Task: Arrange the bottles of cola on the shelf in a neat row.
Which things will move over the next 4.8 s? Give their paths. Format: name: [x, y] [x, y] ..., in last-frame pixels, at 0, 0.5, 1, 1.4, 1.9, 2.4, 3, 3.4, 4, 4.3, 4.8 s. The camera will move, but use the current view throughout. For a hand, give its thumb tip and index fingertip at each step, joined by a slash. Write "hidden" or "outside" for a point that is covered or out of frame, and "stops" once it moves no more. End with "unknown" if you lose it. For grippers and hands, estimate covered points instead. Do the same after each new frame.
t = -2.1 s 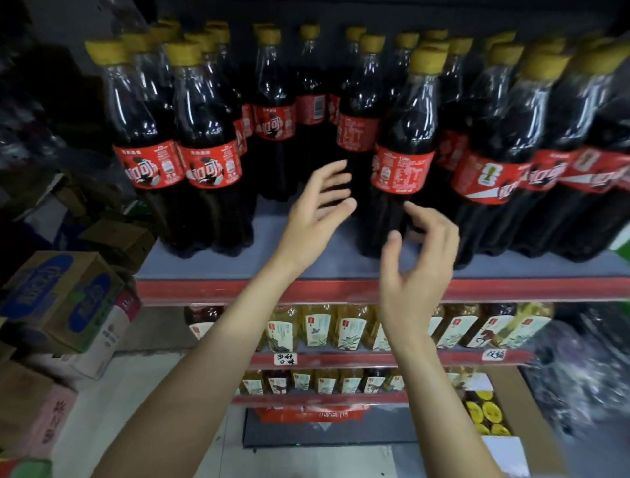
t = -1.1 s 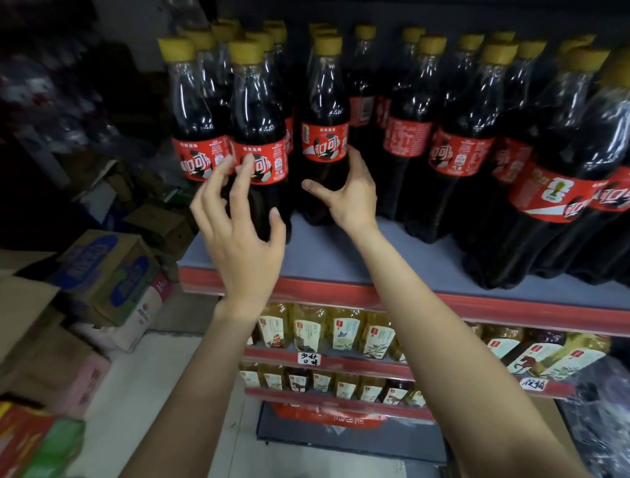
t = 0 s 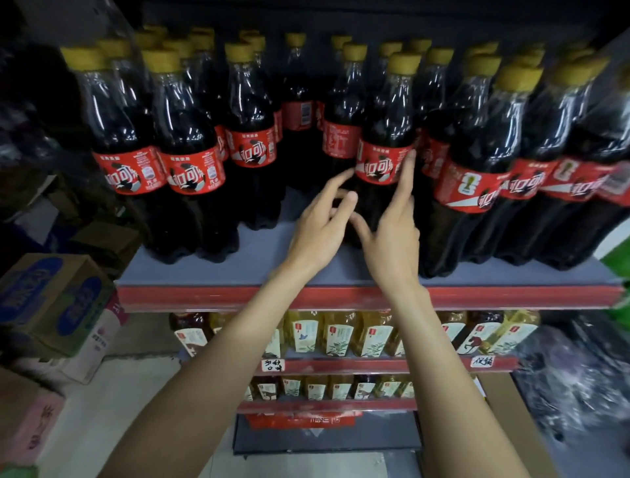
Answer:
cola bottle with yellow cap and red label: [382, 163] [261, 175] [251, 172] stops
cola bottle with yellow cap and red label: [341, 138] [341, 138] [341, 138] [346, 137] [359, 135] stops
left hand: [356, 191]/[357, 168] [247, 225]/[236, 184] [255, 212]/[223, 170] [270, 205]/[225, 152] [269, 205]/[228, 151] [259, 202]/[226, 156] [178, 191]/[85, 143] [193, 196]/[86, 142] [193, 194]/[82, 140] [212, 191]/[164, 147] [255, 192]/[229, 143]
right hand: [353, 210]/[413, 152] [257, 225]/[297, 151] [266, 223]/[284, 156] [312, 185]/[309, 182] [334, 193]/[332, 195] [275, 172]/[284, 122] [281, 137]/[281, 122] [281, 135]/[280, 121] [279, 135]/[278, 120] [302, 117]/[294, 86] [297, 100]/[287, 61]

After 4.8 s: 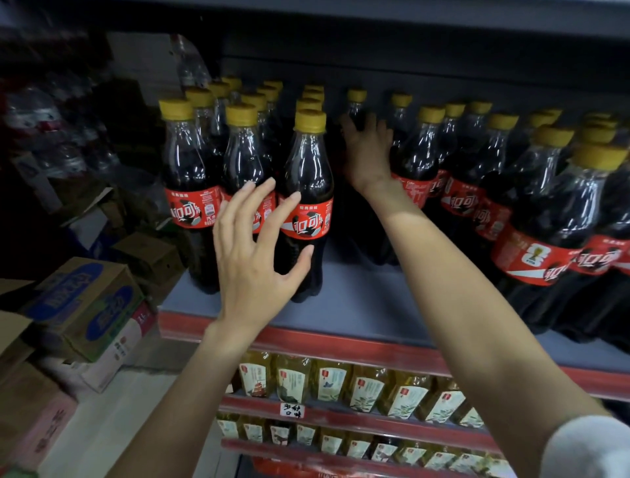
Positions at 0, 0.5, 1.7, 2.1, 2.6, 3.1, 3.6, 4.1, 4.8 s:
cola bottle with yellow cap and red label: [413, 189] [413, 189] [413, 189] [413, 189] [413, 189] [413, 189] [380, 184] [351, 175] [359, 187]
left hand: [306, 236]/[290, 190] [300, 235]/[290, 190] [294, 236]/[288, 194] [297, 237]/[291, 196] [296, 243]/[293, 204] [315, 247]/[287, 201] [313, 260]/[281, 203] [313, 260]/[281, 203] [426, 281]/[416, 237]
right hand: [349, 147]/[344, 112] [350, 150]/[350, 109] [353, 128]/[343, 109] [359, 142]/[347, 112] [336, 232]/[351, 176] [385, 227]/[391, 202] [360, 217]/[408, 170] [335, 211]/[376, 162] [496, 297]/[499, 271]

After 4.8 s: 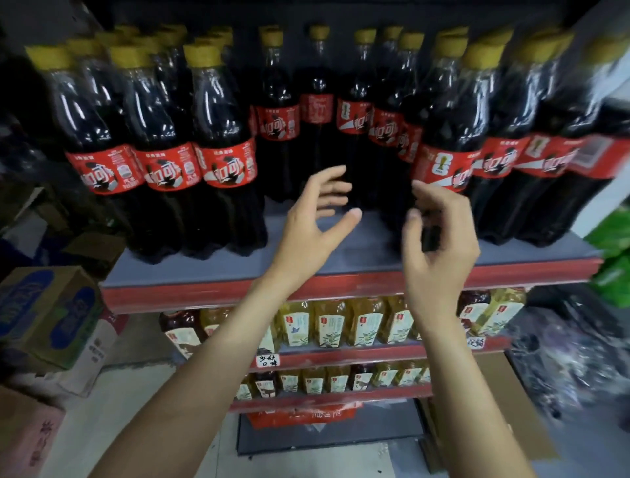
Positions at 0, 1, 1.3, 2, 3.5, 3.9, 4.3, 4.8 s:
cola bottle with yellow cap and red label: [445, 168] [303, 147] [282, 138] [285, 134] stops
cola bottle with yellow cap and red label: [411, 142] [411, 142] [411, 142] [425, 145] [289, 160] stops
left hand: [357, 209]/[343, 168] [262, 202]/[240, 162] [251, 208]/[220, 162] [393, 170]/[389, 151] [310, 203]/[261, 138] stops
right hand: [417, 210]/[416, 186] [302, 201]/[334, 129] [279, 189]/[310, 122] [400, 205]/[448, 158] [339, 182]/[324, 159] [340, 181]/[332, 158] [338, 102]/[319, 77] [317, 92]/[302, 59]

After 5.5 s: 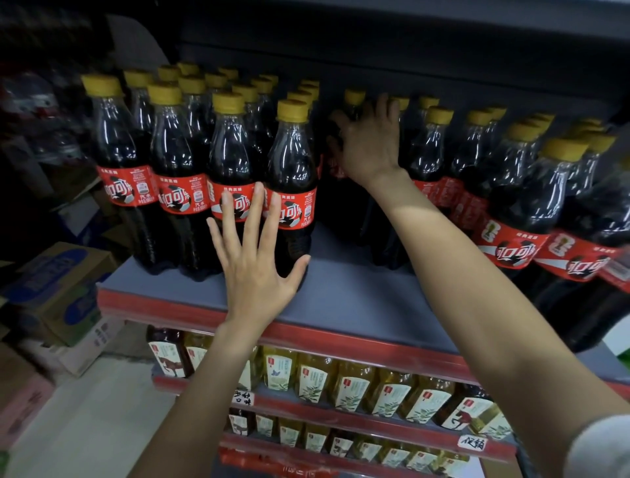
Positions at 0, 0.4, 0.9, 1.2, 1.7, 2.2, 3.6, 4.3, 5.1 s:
cola bottle with yellow cap and red label: [380, 173] [380, 173] [380, 173] [380, 173] [371, 174] [354, 173] [348, 173] hidden hidden
cola bottle with yellow cap and red label: [421, 192] [421, 192] [421, 192] [421, 192] [421, 192] [421, 192] [417, 194] [347, 191] [349, 193]
left hand: [307, 247]/[270, 187] [306, 247]/[270, 187] [306, 243]/[273, 195] [366, 218]/[354, 180] [370, 211]/[350, 160] [342, 197]/[334, 175] [380, 195]/[381, 185] [339, 214]/[325, 192] [475, 272]/[464, 233]
right hand: [331, 136]/[336, 111] [349, 126]/[335, 116] [366, 225]/[358, 201] [387, 248]/[397, 205] [389, 245]/[389, 204] [358, 231]/[368, 186] [393, 249]/[433, 205] [331, 237]/[369, 178] [469, 303]/[519, 272]

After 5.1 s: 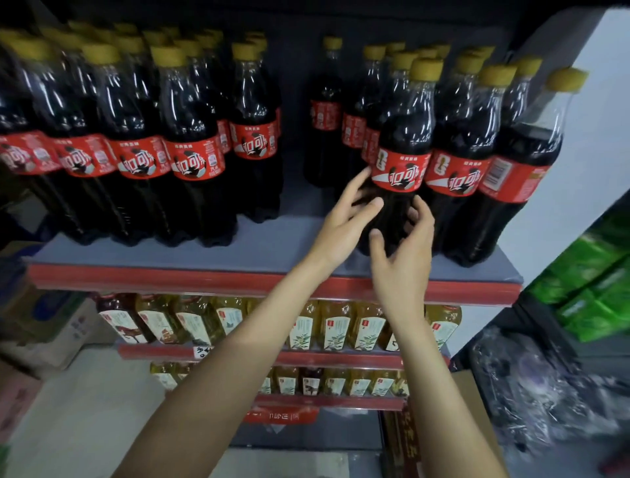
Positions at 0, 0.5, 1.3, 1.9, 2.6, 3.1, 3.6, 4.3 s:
cola bottle with yellow cap and red label: [400, 169] [263, 166] [248, 161] stops
cola bottle with yellow cap and red label: [326, 114] [326, 114] [326, 114] [326, 114] [300, 113] [295, 110] [295, 110] hidden
cola bottle with yellow cap and red label: [373, 147] [373, 147] [373, 147] [373, 147] [373, 147] [373, 147] [354, 151] [302, 130]
left hand: [377, 201]/[369, 168] [258, 204]/[232, 161] [267, 195]/[225, 147] [257, 196]/[230, 150] [254, 193]/[229, 151] [343, 175]/[337, 146] [346, 171]/[336, 149] [259, 185]/[239, 146]
right hand: [376, 230]/[417, 197] [268, 217]/[291, 162] [302, 182]/[312, 146] [322, 160]/[324, 107] [294, 152]/[323, 101] [368, 200]/[385, 168] [328, 198]/[373, 146] [289, 167]/[321, 136]

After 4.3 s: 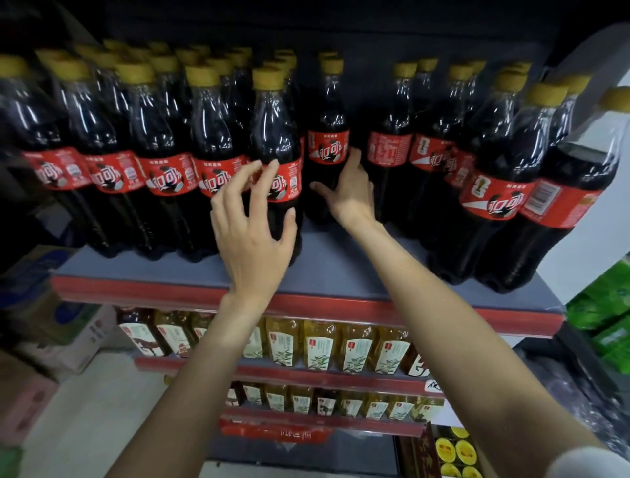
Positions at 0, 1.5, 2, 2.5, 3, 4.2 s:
cola bottle with yellow cap and red label: [389, 148] [353, 164] [326, 159] [331, 159] [331, 159] hidden
cola bottle with yellow cap and red label: [495, 195] [495, 195] [495, 195] [491, 195] [398, 194] [324, 183]
left hand: [285, 203]/[267, 164] [350, 200]/[344, 171] [339, 200]/[324, 170] [473, 235]/[452, 185] [395, 231]/[364, 176] [404, 219]/[399, 179]
right hand: [313, 183]/[346, 152] [338, 203]/[374, 149] [319, 204]/[348, 148] [474, 258]/[517, 224] [390, 245]/[436, 180] [430, 225]/[436, 202]

